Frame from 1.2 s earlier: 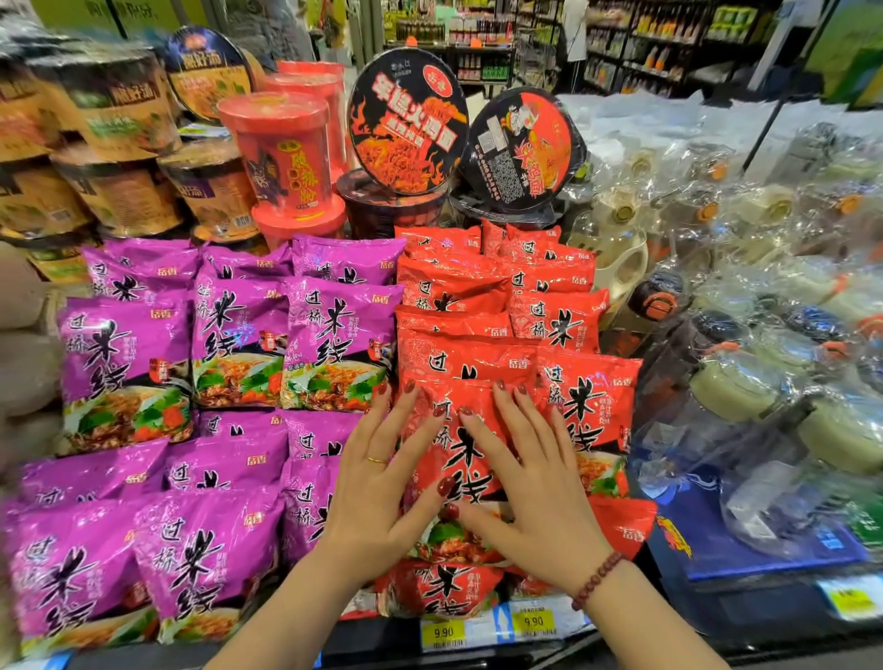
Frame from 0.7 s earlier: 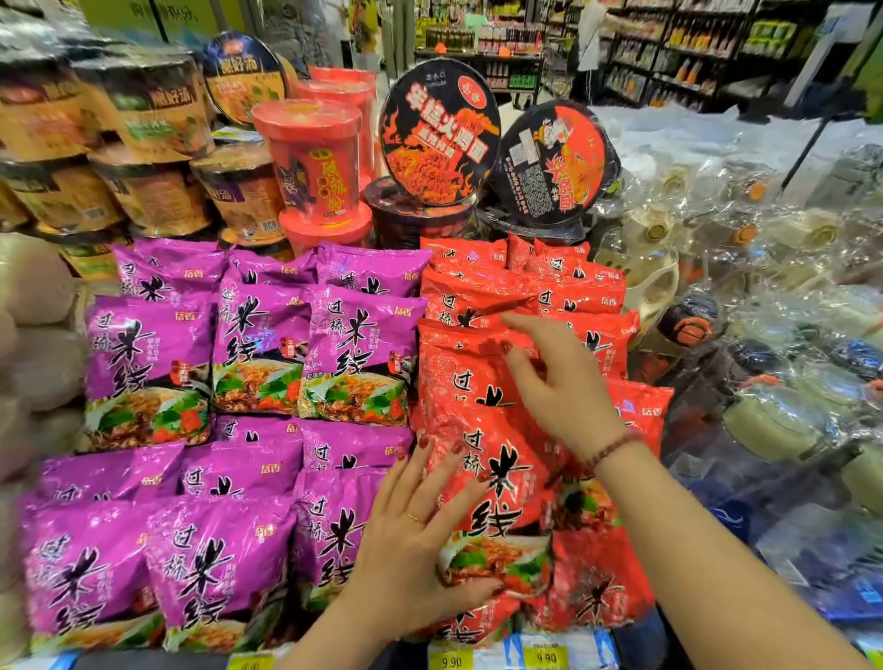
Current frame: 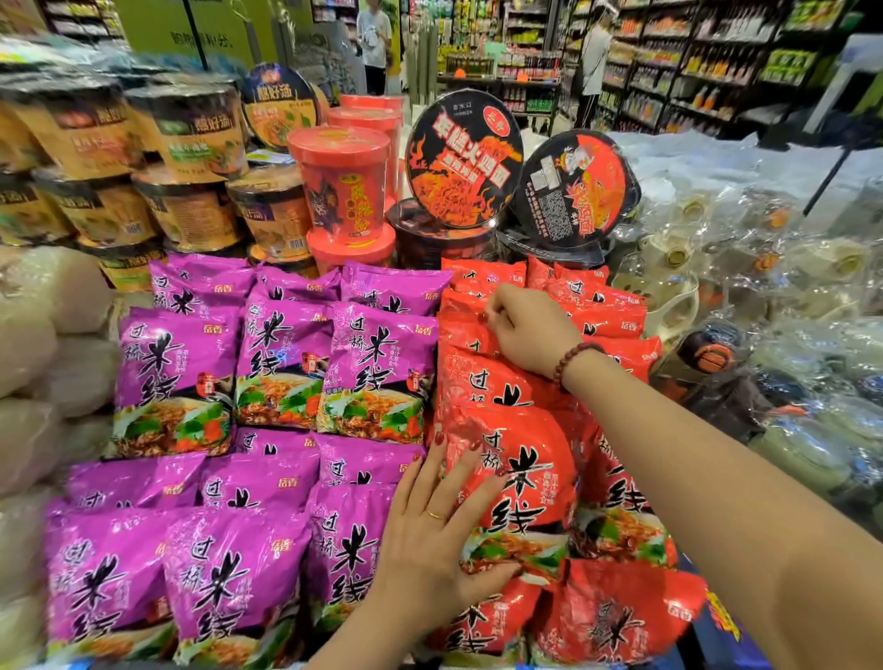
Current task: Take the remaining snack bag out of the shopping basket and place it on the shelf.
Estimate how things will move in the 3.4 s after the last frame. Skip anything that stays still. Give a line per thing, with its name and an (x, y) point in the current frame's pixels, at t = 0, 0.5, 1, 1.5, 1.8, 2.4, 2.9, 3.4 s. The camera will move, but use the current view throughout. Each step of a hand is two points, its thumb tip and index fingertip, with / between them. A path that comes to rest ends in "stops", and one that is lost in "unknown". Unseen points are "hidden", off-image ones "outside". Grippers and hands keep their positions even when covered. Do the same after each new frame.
red rice noodle bag: (510, 495) (519, 504) (524, 504) (528, 501) (534, 503) (521, 508) stops
left hand: (520, 558)/(501, 465) (520, 569)/(502, 472) (535, 560)/(522, 466) (542, 563)/(525, 457) (566, 512)/(563, 431) (607, 448)/(599, 379) (596, 345)/(582, 318) (570, 311)/(557, 281)
right hand: (497, 316)/(491, 321) (499, 299)/(504, 288) (511, 296)/(491, 289) (538, 294)/(530, 269) (634, 449)/(625, 404) (646, 481)/(663, 425) (597, 468)/(626, 410) (630, 343)/(647, 318)

